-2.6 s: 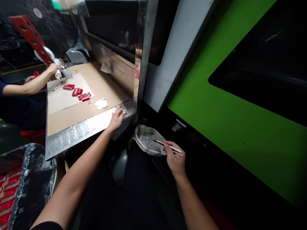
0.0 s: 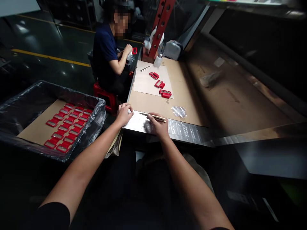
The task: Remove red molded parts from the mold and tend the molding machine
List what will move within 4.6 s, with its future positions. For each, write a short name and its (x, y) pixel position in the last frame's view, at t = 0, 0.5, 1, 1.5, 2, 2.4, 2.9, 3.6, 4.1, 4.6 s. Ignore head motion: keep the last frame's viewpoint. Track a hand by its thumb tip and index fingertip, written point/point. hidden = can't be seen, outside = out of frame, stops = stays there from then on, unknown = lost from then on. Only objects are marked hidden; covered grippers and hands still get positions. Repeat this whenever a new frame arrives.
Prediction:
slim craft knife: (153, 117) (154, 114) (150, 114) (148, 113) (147, 113) (148, 113) (149, 113) (158, 114) (167, 115) (174, 118)
left hand: (132, 113)/(133, 112) (133, 118)/(135, 113) (133, 118)/(135, 115) (135, 119)/(135, 114) stops
right hand: (149, 115)/(149, 114) (148, 115)/(147, 113) (145, 115)/(145, 113) (143, 114)/(142, 113) (143, 115)/(141, 114) (143, 111)/(142, 113) (144, 111)/(144, 113) (153, 113)/(154, 114) (164, 114)/(165, 115) (170, 115)/(172, 116)

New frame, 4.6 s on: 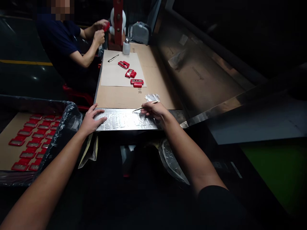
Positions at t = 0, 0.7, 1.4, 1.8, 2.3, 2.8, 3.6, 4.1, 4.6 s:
slim craft knife: (146, 107) (156, 105) (164, 105) (169, 106) (177, 105) (182, 104) (159, 120) (160, 120) (197, 178)
left hand: (106, 118)/(104, 112) (106, 118)/(104, 112) (106, 118)/(104, 112) (106, 117)/(104, 113) (106, 117)/(104, 113) (106, 117)/(104, 112) (104, 112)/(106, 110) (85, 105)/(84, 106) (154, 144)/(150, 144)
right hand: (142, 105)/(143, 106) (152, 104)/(152, 105) (160, 105)/(160, 106) (164, 104)/(165, 106) (170, 102)/(171, 106) (176, 100)/(175, 104) (155, 120)/(155, 116) (156, 119)/(155, 116) (184, 173)/(191, 166)

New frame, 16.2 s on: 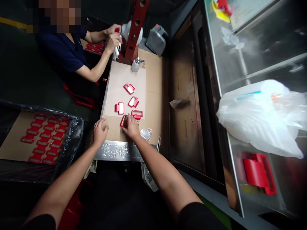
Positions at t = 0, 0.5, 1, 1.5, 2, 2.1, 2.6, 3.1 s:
clear plastic insert: hidden hidden hidden (143, 135) (141, 135) (137, 135) (133, 151) outside
clear plastic insert: hidden hidden hidden (147, 139) (149, 140) (149, 140) (153, 168) outside
left hand: (107, 125)/(106, 119) (113, 146)/(113, 143) (121, 145)/(121, 142) (144, 136)/(143, 137) (142, 135)/(140, 130) (138, 136)/(134, 128) (137, 155)/(135, 149) outside
right hand: (124, 128)/(128, 114) (147, 137)/(149, 135) (148, 136)/(148, 136) (147, 141)/(146, 141) (151, 140)/(150, 140) (152, 139)/(151, 139) (153, 165)/(154, 162) unknown

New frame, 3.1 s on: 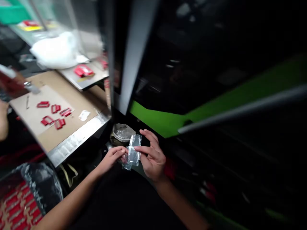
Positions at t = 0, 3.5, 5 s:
clear plastic insert: (127, 159) outside outside
clear plastic insert: (135, 149) outside outside
left hand: (125, 151)/(129, 155) outside outside

